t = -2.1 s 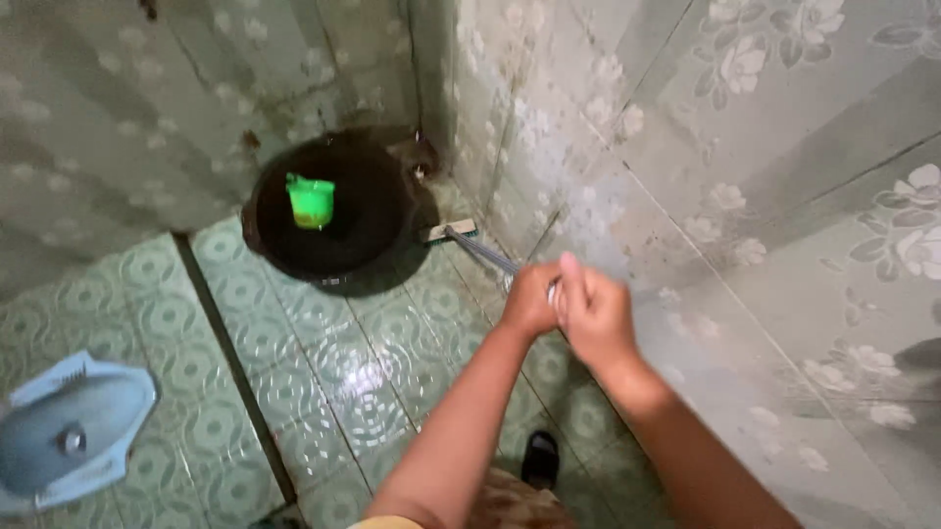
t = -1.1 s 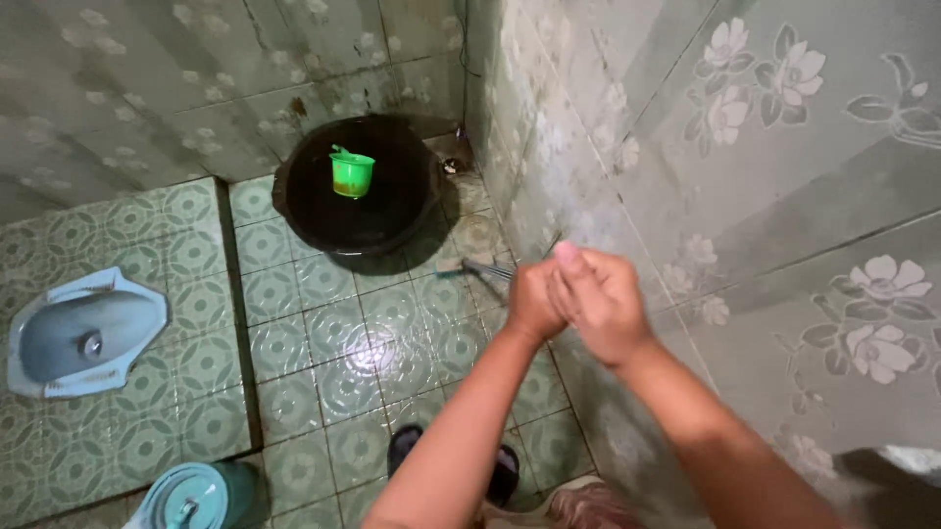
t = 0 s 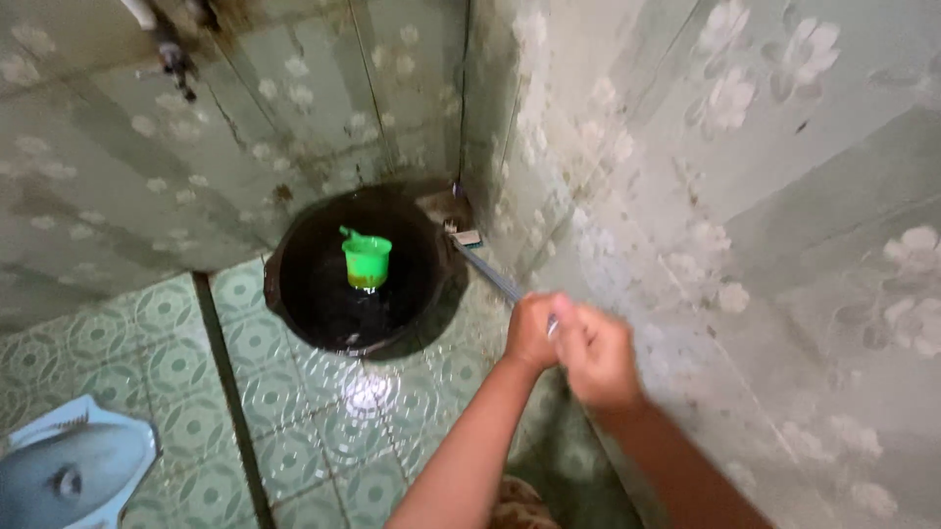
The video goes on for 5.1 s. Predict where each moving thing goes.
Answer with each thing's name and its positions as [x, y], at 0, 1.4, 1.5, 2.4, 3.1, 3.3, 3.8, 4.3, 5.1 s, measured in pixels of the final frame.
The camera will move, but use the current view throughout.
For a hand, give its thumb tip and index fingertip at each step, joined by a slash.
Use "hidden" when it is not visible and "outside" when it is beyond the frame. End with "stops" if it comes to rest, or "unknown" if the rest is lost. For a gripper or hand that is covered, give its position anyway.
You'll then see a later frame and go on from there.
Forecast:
long-handled floor scrub brush: [494, 276] [466, 240] [468, 248] [457, 235] [488, 272] [511, 308] [612, 476] [551, 447] outside
left hand: [582, 326]/[564, 322] [544, 304]/[528, 297] [544, 292]/[529, 290] [535, 273]/[528, 267] [581, 279]/[577, 263] [599, 323]/[592, 317] [709, 449]/[698, 431] [636, 512]/[623, 494] outside
right hand: [562, 312]/[567, 351] [512, 283]/[515, 297] [514, 270]/[520, 301] [501, 247]/[501, 268] [560, 238]/[557, 284] [581, 299]/[582, 340] [713, 441]/[726, 497] outside outside

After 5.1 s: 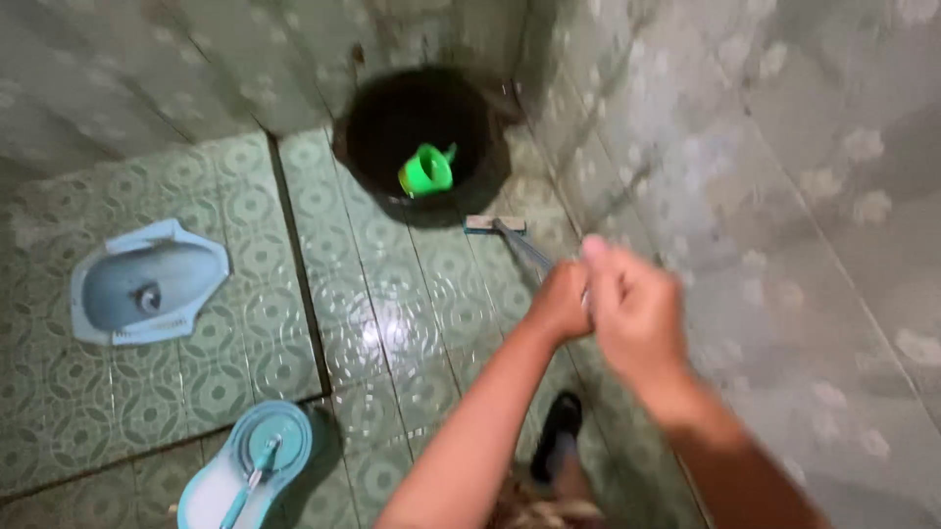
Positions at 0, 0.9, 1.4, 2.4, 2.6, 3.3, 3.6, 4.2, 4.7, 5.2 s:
long-handled floor scrub brush: [529, 254] [547, 177] [551, 148] [498, 88] [490, 107] [510, 220] [519, 300] [445, 286] [399, 303] [366, 307]
left hand: [609, 313]/[602, 304] [604, 210]/[603, 220] [606, 166]/[608, 174] [579, 101]/[576, 106] [567, 160]/[561, 153] [605, 221]/[598, 215] [604, 290]/[595, 288] [548, 276]/[543, 264] [514, 311]/[509, 288] [477, 321]/[475, 311]
right hand: [589, 266]/[592, 306] [581, 159]/[588, 178] [583, 124]/[592, 144] [559, 41]/[552, 57] [530, 112]/[524, 115] [573, 182]/[577, 223] [578, 280]/[573, 300] [498, 237]/[504, 271] [429, 255]/[435, 291] [369, 294]/[387, 327]

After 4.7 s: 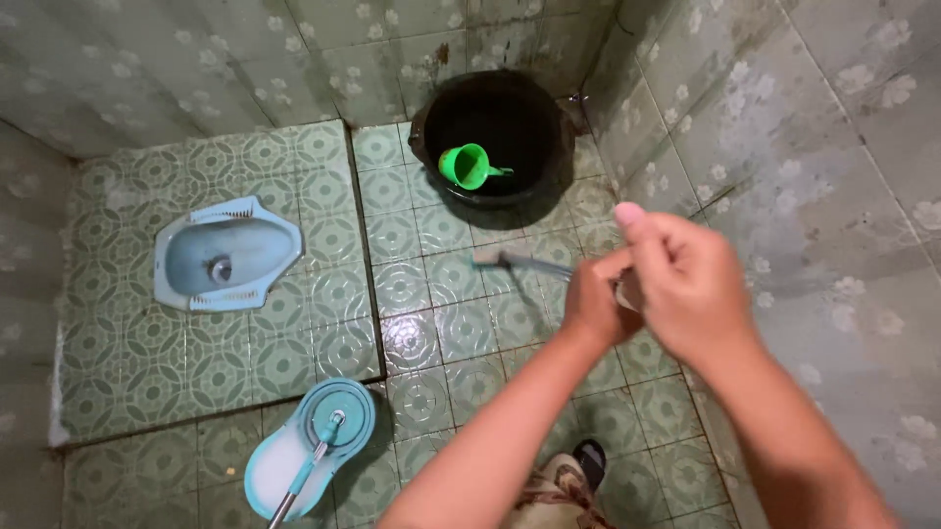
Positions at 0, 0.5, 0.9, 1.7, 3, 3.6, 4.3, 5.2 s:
long-handled floor scrub brush: [544, 267] [509, 269] [488, 265] [473, 274] [743, 508] [770, 511] [739, 495] [737, 481]
left hand: [650, 287]/[647, 264] [607, 294]/[603, 285] [573, 298]/[566, 292] [564, 309]/[559, 302] [840, 511]/[806, 493] outside [812, 523]/[803, 496] outside
right hand: [625, 217]/[613, 255] [560, 250]/[563, 286] [532, 280]/[537, 308] [524, 280]/[530, 309] outside outside outside outside

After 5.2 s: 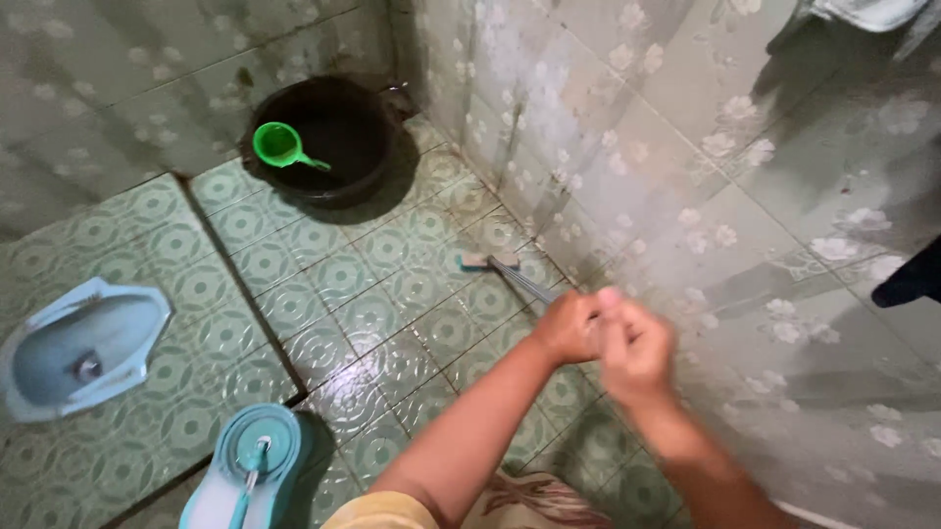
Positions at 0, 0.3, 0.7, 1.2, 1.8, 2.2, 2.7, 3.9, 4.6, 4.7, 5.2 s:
long-handled floor scrub brush: [531, 287] [588, 314] [599, 324] [560, 264] [484, 180] [435, 179] [414, 188] [418, 215] [395, 214] [382, 217] [393, 195]
left hand: [621, 331]/[611, 322] [686, 356]/[673, 337] [679, 384]/[669, 368] [630, 310]/[625, 302] [559, 233]/[555, 226] [515, 209]/[514, 219] [511, 216]/[507, 214] [505, 240]/[499, 237] [494, 230]/[488, 224] [485, 224]/[478, 219] [481, 219]/[475, 215]
right hand: [605, 300]/[603, 338] [688, 316]/[686, 367] [681, 357]/[679, 384] [620, 271]/[625, 298] [515, 165]/[521, 201] [442, 152]/[452, 185] [418, 141]/[431, 181] [424, 174]/[439, 214] [403, 158]/[429, 202] [384, 153]/[412, 200] [406, 178]/[419, 195]

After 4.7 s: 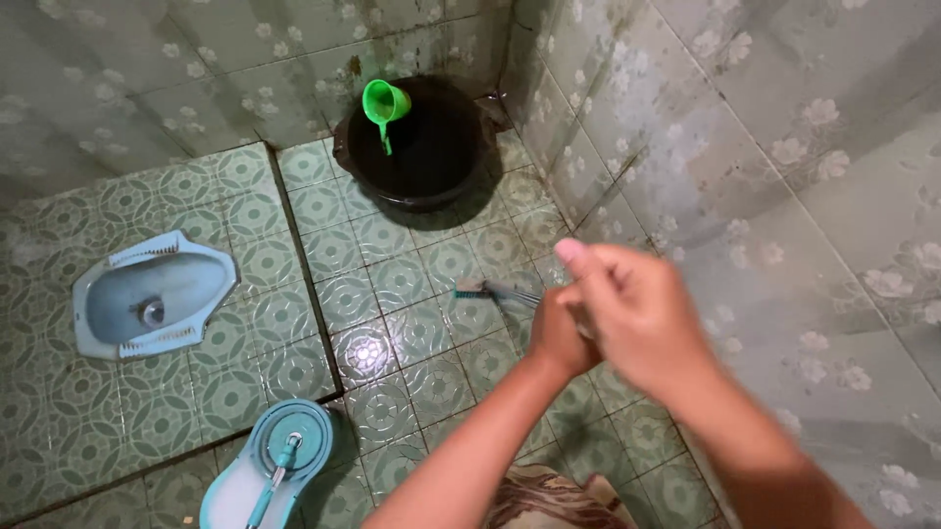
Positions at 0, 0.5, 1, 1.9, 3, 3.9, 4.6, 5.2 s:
long-handled floor scrub brush: [518, 295] [513, 253] [529, 235] [480, 243] [403, 235] [665, 344] [641, 173] [606, 114]
left hand: [616, 318]/[608, 309] [589, 289]/[584, 283] [589, 262]/[586, 268] [582, 234]/[572, 212] [460, 253]/[466, 263] [747, 346]/[726, 341] [739, 224]/[721, 211] [691, 184]/[675, 174]
right hand: [566, 253]/[579, 308] [554, 259]/[558, 276] [573, 250]/[577, 264] [514, 166]/[530, 215] [376, 241]/[401, 262] [776, 345]/[781, 397] [795, 151]/[779, 211] [714, 111]/[690, 149]

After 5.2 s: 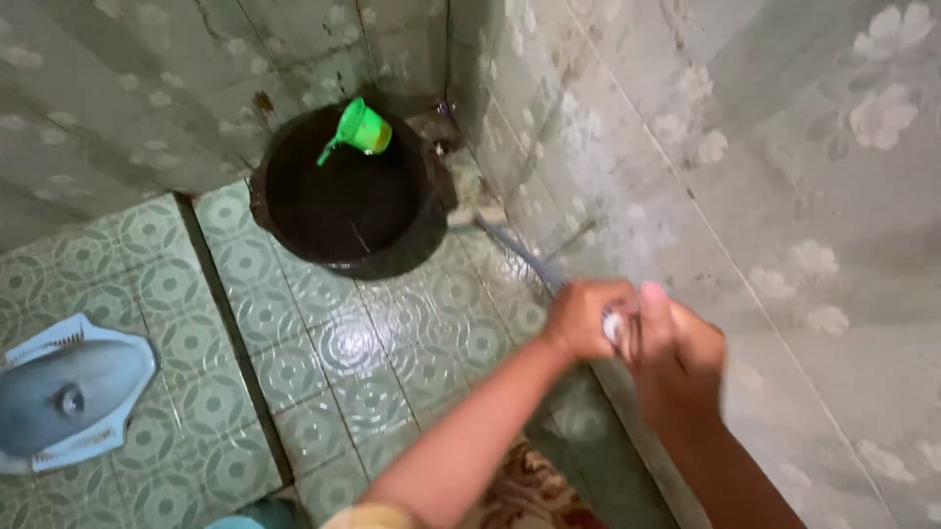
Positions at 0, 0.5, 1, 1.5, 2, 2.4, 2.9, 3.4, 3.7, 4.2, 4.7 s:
long-handled floor scrub brush: [529, 259] [503, 266] [491, 295] [511, 351] [496, 424] outside [445, 413] [452, 405] [460, 361] outside outside
left hand: [637, 337]/[618, 320] [617, 325]/[599, 310] [573, 358]/[557, 341] [628, 370]/[624, 345] [595, 404]/[579, 402] [626, 523]/[608, 510] [536, 412]/[521, 405] [573, 407]/[557, 388] [543, 382]/[530, 378] [654, 495]/[638, 472] outside
right hand: [654, 296]/[628, 339] [612, 303]/[592, 349] [543, 357]/[541, 392] [615, 365]/[601, 430] [581, 461]/[582, 503] outside [513, 474]/[508, 476] [542, 409]/[534, 454] [511, 441]/[504, 443] outside outside

